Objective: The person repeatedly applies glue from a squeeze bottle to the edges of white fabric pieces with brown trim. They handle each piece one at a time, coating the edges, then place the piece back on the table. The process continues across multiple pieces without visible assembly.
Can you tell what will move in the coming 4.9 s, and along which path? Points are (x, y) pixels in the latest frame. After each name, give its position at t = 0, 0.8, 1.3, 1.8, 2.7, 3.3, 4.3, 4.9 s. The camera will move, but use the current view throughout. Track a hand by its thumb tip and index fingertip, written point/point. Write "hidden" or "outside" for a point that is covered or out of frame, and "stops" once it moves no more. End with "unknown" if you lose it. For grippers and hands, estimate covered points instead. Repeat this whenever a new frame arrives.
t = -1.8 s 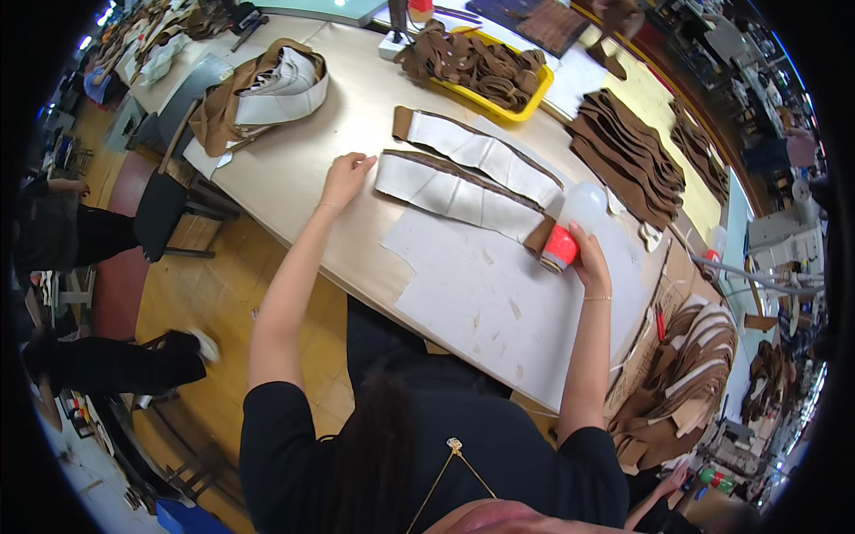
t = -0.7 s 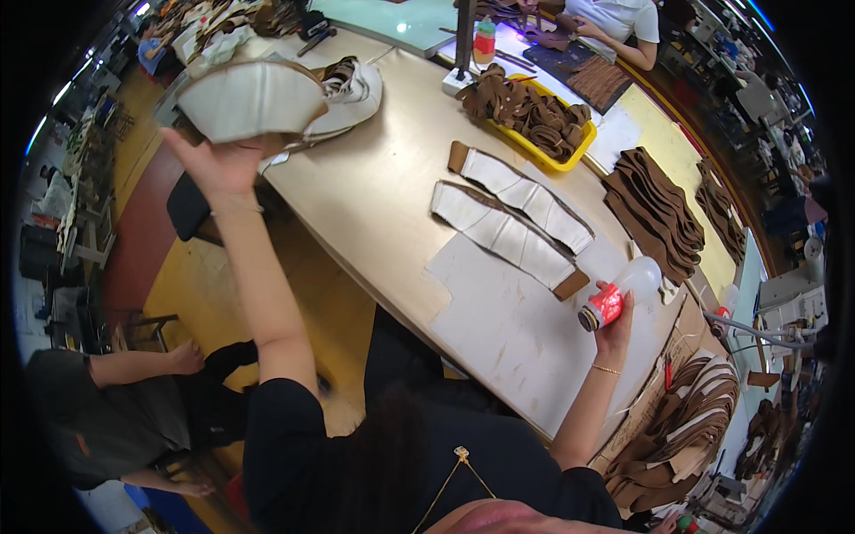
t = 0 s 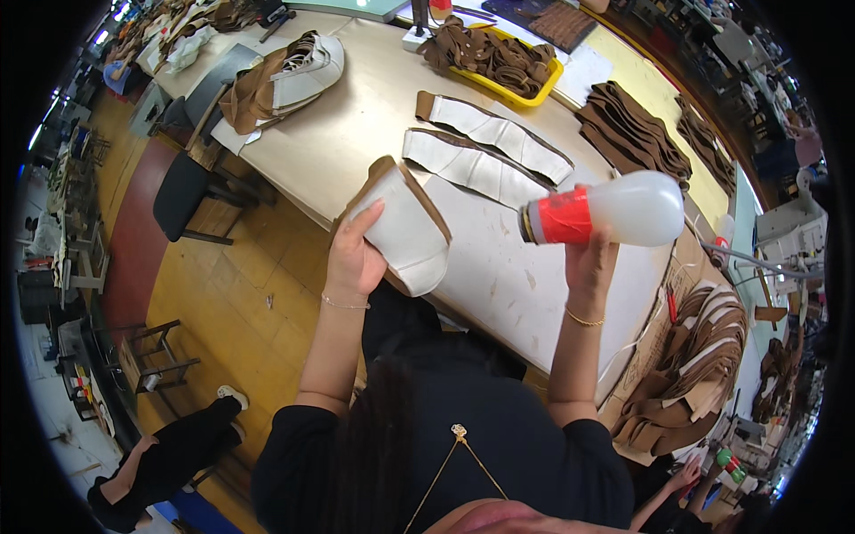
translucent glue squeeze bottle with red band: (604, 212) (587, 196) (554, 205) (539, 279) (611, 178) (593, 189) (550, 211) (557, 240)
white fabric piece with brown trim: (401, 230) (431, 231) (437, 202) (429, 202) (405, 194) (421, 212) (429, 185) (431, 190)
left hand: (374, 200)/(389, 180) (391, 198)/(433, 186) (375, 186)/(445, 172) (352, 186)/(426, 167) (314, 112)/(405, 123) (343, 176)/(412, 168) (347, 168)/(446, 155) (337, 179)/(438, 161)
right hand: (605, 231)/(599, 185) (535, 198)/(551, 172) (485, 206)/(492, 171) (464, 278)/(497, 207) (547, 172)/(569, 157) (515, 190)/(548, 153) (492, 229)/(493, 178) (484, 224)/(502, 191)

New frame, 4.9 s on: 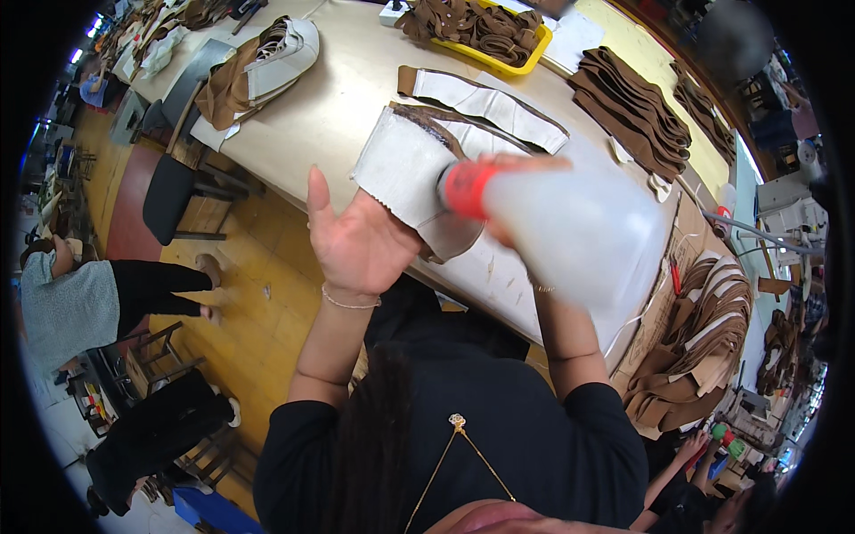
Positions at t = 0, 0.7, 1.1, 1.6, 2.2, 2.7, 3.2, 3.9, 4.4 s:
translucent glue squeeze bottle with red band: (554, 220) (581, 124) (631, 153) (597, 218) (607, 172) (532, 165) (544, 237) (622, 170) (658, 197)
white fabric piece with brown trim: (412, 174) (430, 201) (379, 180) (405, 199) (413, 189) (406, 159) (408, 158) (431, 162) (436, 148)
left hand: (308, 173)/(416, 141) (366, 149)/(450, 143) (332, 170)/(376, 139) (359, 198)/(391, 161) (387, 181)/(427, 152) (317, 159)/(440, 134) (287, 165)/(429, 130) (350, 93)/(445, 96) (359, 119)/(430, 103)
right hand: (472, 206)/(490, 169) (536, 123)/(572, 103) (608, 155)/(634, 124) (512, 203)/(544, 131) (566, 175)/(597, 124) (441, 197)/(471, 139) (461, 241)/(466, 186) (569, 165)/(612, 130) (644, 211)/(653, 149)

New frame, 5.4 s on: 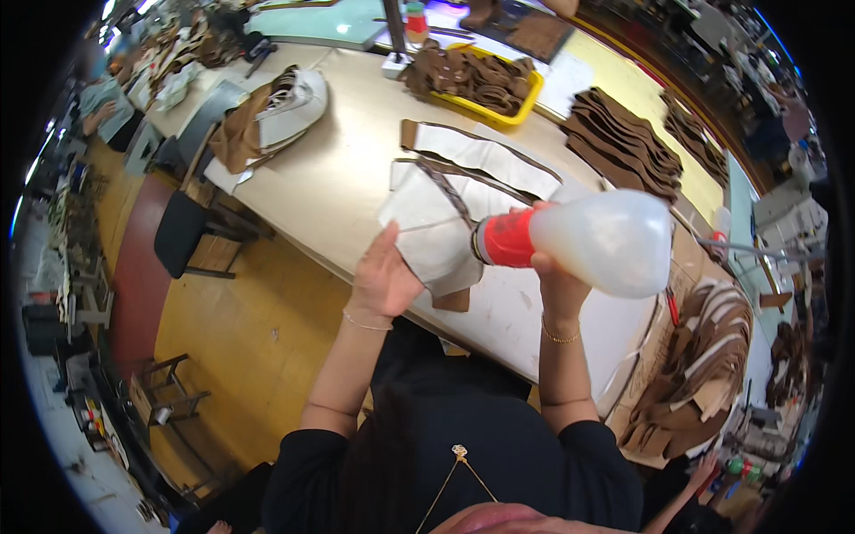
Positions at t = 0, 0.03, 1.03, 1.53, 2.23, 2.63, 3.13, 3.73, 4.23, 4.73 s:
translucent glue squeeze bottle with red band: (577, 242) (570, 240) (535, 216) (535, 264) (574, 260) (594, 200) (581, 225) (569, 210) (615, 220) (556, 262)
white fabric piece with brown trim: (433, 230) (430, 227) (422, 210) (428, 203) (418, 225) (427, 231) (433, 233) (434, 214) (417, 220) (422, 238)
left hand: (386, 218)/(432, 200) (390, 219)/(433, 200) (368, 211)/(438, 199) (361, 203)/(443, 188) (342, 214)/(410, 190) (351, 216)/(414, 196) (350, 209)/(421, 196) (370, 208)/(443, 195) (341, 198)/(416, 187) (350, 228)/(408, 203)
right hand: (525, 236)/(545, 202) (516, 242)/(540, 204) (473, 235)/(490, 198) (492, 244)/(501, 212) (516, 254)/(539, 197) (527, 221)/(560, 183) (510, 220)/(532, 192) (484, 243)/(507, 199) (591, 236)/(593, 195) (497, 238)/(513, 196)

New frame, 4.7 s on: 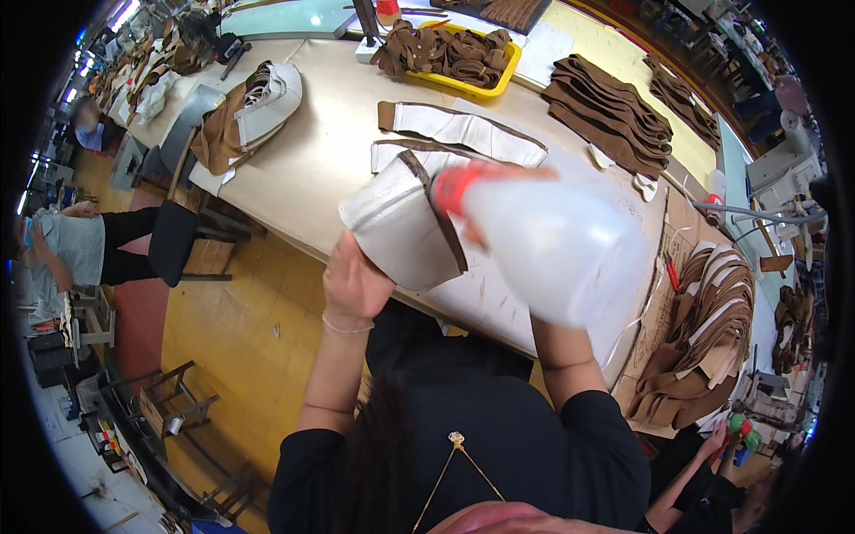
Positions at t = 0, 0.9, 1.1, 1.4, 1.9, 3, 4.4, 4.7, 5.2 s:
translucent glue squeeze bottle with red band: (541, 238) (542, 171) (536, 163) (536, 162) (524, 174) (597, 187) (533, 170) (570, 172) (516, 189)
white fabric piece with brown trim: (403, 224) (408, 208) (419, 215) (425, 220) (421, 222) (414, 213) (395, 223) (411, 219) (380, 193)
left hand: (328, 222)/(387, 190) (321, 224)/(416, 189) (320, 212)/(429, 183) (313, 214)/(441, 189) (308, 216)/(438, 189) (281, 237)/(398, 182) (273, 240)/(387, 191) (283, 222)/(403, 186) (283, 208)/(412, 163)
right hand: (477, 217)/(490, 172) (481, 195)/(505, 154) (454, 202)/(479, 158) (455, 204)/(468, 161) (455, 208)/(467, 160) (533, 163)/(554, 139) (469, 208)/(491, 163) (483, 183)/(509, 147) (445, 217)/(462, 167)

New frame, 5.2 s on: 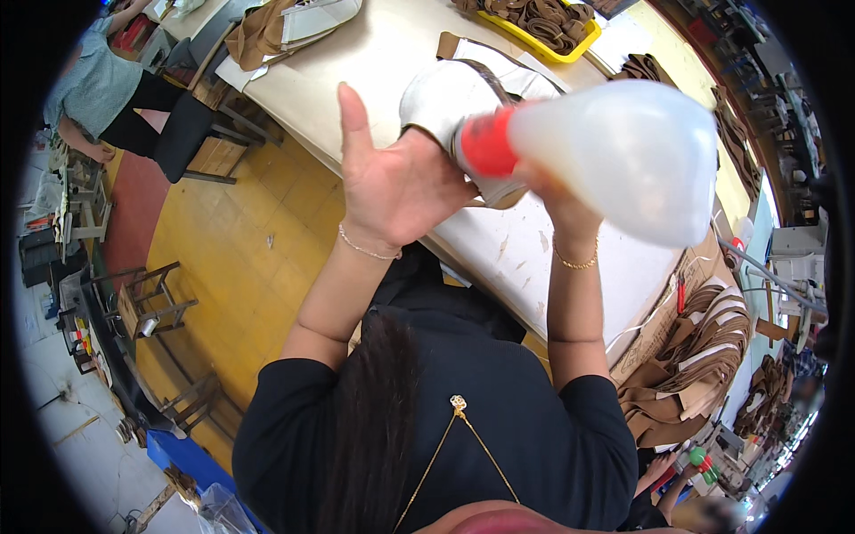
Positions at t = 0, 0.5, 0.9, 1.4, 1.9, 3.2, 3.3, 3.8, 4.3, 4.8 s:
translucent glue squeeze bottle with red band: (594, 154) (627, 157) (652, 188) (631, 180) (696, 174) (581, 203) (608, 160) (635, 228) (651, 153) (620, 171)
white fabric piece with brown trim: (448, 109) (462, 128) (472, 127) (465, 135) (449, 138) (458, 116) (460, 126) (453, 124) (459, 151) (445, 158)
left hand: (329, 97)/(489, 90) (314, 97)/(477, 82) (324, 124)/(502, 109) (302, 127)/(467, 101) (371, 82)/(467, 87) (337, 91)/(491, 90) (329, 90)/(481, 88) (320, 102)/(474, 89) (335, 114)/(468, 110) (351, 115)/(466, 114)
right hand: (511, 156)/(543, 112) (533, 157)/(562, 121) (545, 165)/(573, 117) (575, 141)/(602, 109) (654, 162)/(684, 130) (512, 178)/(532, 130) (520, 174)/(541, 127) (546, 186)/(584, 136) (583, 144)/(606, 124) (554, 154)/(585, 122)

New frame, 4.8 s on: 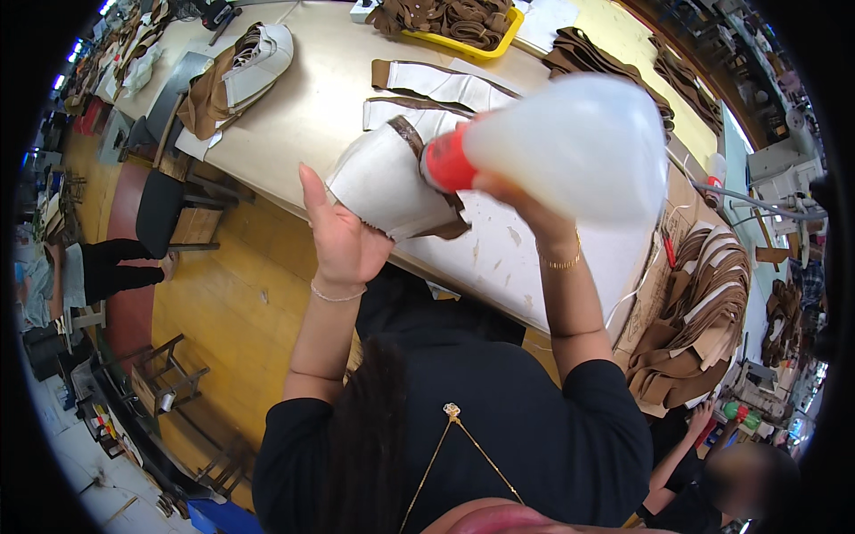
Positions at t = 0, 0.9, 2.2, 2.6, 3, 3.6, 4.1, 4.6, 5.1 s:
translucent glue squeeze bottle with red band: (550, 150) (553, 190) (694, 219) (573, 204) (562, 204) (574, 206) (578, 210) (575, 202) (581, 200)
white fabric piece with brown trim: (390, 184) (393, 180) (519, 229) (435, 173) (434, 184) stops
white fabric piece with brown trim: hidden hidden hidden hidden (247, 73) (244, 77) (243, 80) (224, 60) (185, 118)
left hand: (293, 169)/(397, 139) (287, 166)/(396, 132) (443, 268)/(432, 225) (381, 188)/(358, 162) (371, 221)/(363, 207) (289, 49)/(280, 50) (276, 43)/(272, 44) (213, 36)/(210, 39) (163, 82)/(163, 87)
right hand: (480, 154)/(504, 113) (479, 191)/(506, 140) (731, 245)/(666, 190) (580, 197)/(567, 194) (565, 200)/(555, 202) (575, 204)/(569, 203) (582, 204)/(570, 209) (580, 199)/(568, 205) (581, 193)/(567, 199)

